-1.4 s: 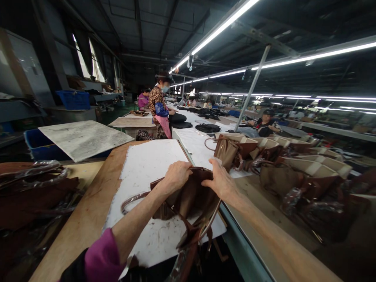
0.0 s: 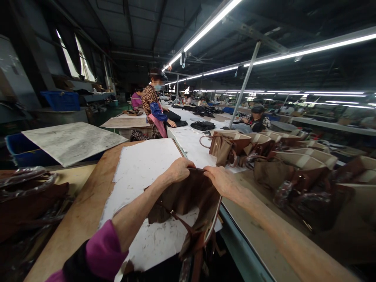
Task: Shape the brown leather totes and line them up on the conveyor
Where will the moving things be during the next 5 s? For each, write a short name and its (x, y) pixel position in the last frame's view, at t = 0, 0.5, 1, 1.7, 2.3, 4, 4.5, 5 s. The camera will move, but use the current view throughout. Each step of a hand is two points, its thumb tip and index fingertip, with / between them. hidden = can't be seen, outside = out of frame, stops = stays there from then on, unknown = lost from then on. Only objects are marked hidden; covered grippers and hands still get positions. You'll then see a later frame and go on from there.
brown leather tote: (189, 205) (182, 202) (183, 202) (185, 203) (180, 204) (191, 194) (174, 199) (164, 208)
left hand: (188, 172)/(197, 172) (193, 173)/(195, 174) (193, 170)/(193, 171) (194, 170)/(194, 172) (151, 184)/(150, 192) (157, 179)/(157, 180) (151, 165)/(154, 165) (154, 169)/(157, 171)
right hand: (206, 173)/(204, 175) (200, 172)/(200, 176) (200, 170)/(200, 174) (208, 172)/(212, 181) (207, 173)/(212, 181) (223, 177)/(224, 177) (184, 213)/(183, 218) (196, 214)/(201, 195)

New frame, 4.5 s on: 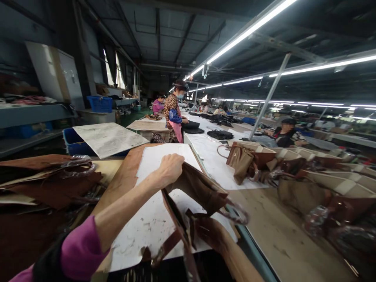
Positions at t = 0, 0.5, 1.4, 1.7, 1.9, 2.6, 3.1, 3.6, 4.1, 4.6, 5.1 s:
brown leather tote: (194, 200) (185, 206) (199, 208) (199, 205) (197, 205) (200, 206) stops
left hand: (177, 165)/(179, 166) (178, 170)/(180, 172) (190, 174)/(187, 176) (191, 172)/(189, 174) (191, 172)/(190, 174) (192, 173)/(189, 175) (192, 174)/(190, 176) (191, 174)/(190, 174) (196, 172)/(195, 176) stops
right hand: (202, 217)/(200, 221) (216, 216)/(222, 200) (234, 190)/(230, 182) (226, 192)/(228, 179) (221, 193)/(226, 179) (226, 181)/(225, 185) (211, 175)/(211, 178) (203, 174)/(202, 174) stops

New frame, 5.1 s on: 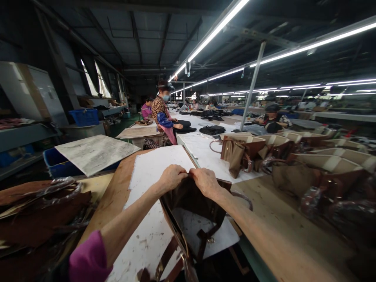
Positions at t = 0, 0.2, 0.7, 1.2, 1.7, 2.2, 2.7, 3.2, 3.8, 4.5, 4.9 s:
brown leather tote: (194, 215) (192, 215) (194, 209) (195, 213) (215, 218) (214, 222) (205, 220) (195, 222) (184, 224) (189, 223) (191, 222)
left hand: (186, 175)/(187, 178) (187, 176)/(186, 182) (186, 176)/(185, 183) (189, 176)/(187, 182) (189, 177)/(188, 184) (196, 212)/(179, 181) (171, 240)/(163, 208) (149, 206)/(157, 197) (153, 203)/(155, 202) (155, 195)/(159, 192) (163, 190)/(163, 193)
right hand: (192, 174)/(192, 178) (193, 176)/(194, 180) (223, 183)/(227, 190) (226, 188)/(230, 199) (251, 203)/(254, 213) (202, 183)/(203, 181) (206, 183)/(204, 181) (210, 186)/(209, 188) (197, 185)/(197, 182) (204, 183)/(205, 186) (203, 182)/(204, 185)

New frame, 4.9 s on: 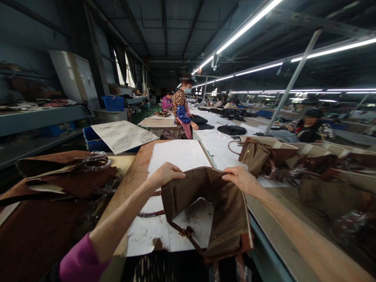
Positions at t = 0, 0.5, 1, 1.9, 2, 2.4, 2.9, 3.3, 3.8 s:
left hand: (184, 176)/(183, 179) (186, 175)/(183, 183) (184, 172)/(180, 179) (204, 168)/(208, 166) (206, 169)/(211, 169) (212, 172)/(214, 174) (217, 173)/(217, 177) (220, 172)/(219, 178) (217, 172)/(215, 176)

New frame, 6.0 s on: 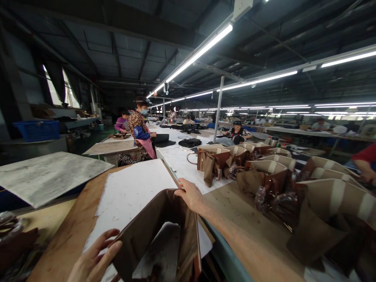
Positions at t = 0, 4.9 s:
right hand: (176, 193)/(176, 185) (222, 195)/(222, 192)

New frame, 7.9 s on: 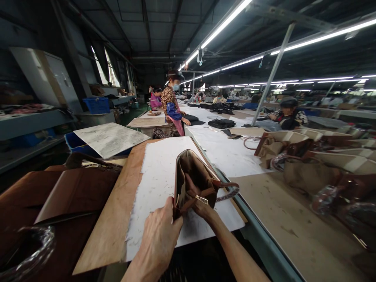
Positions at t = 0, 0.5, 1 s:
brown leather tote: (196, 186) (195, 196) (192, 193)
left hand: (176, 217)/(176, 210) (177, 239)/(177, 227) (176, 243)/(172, 223)

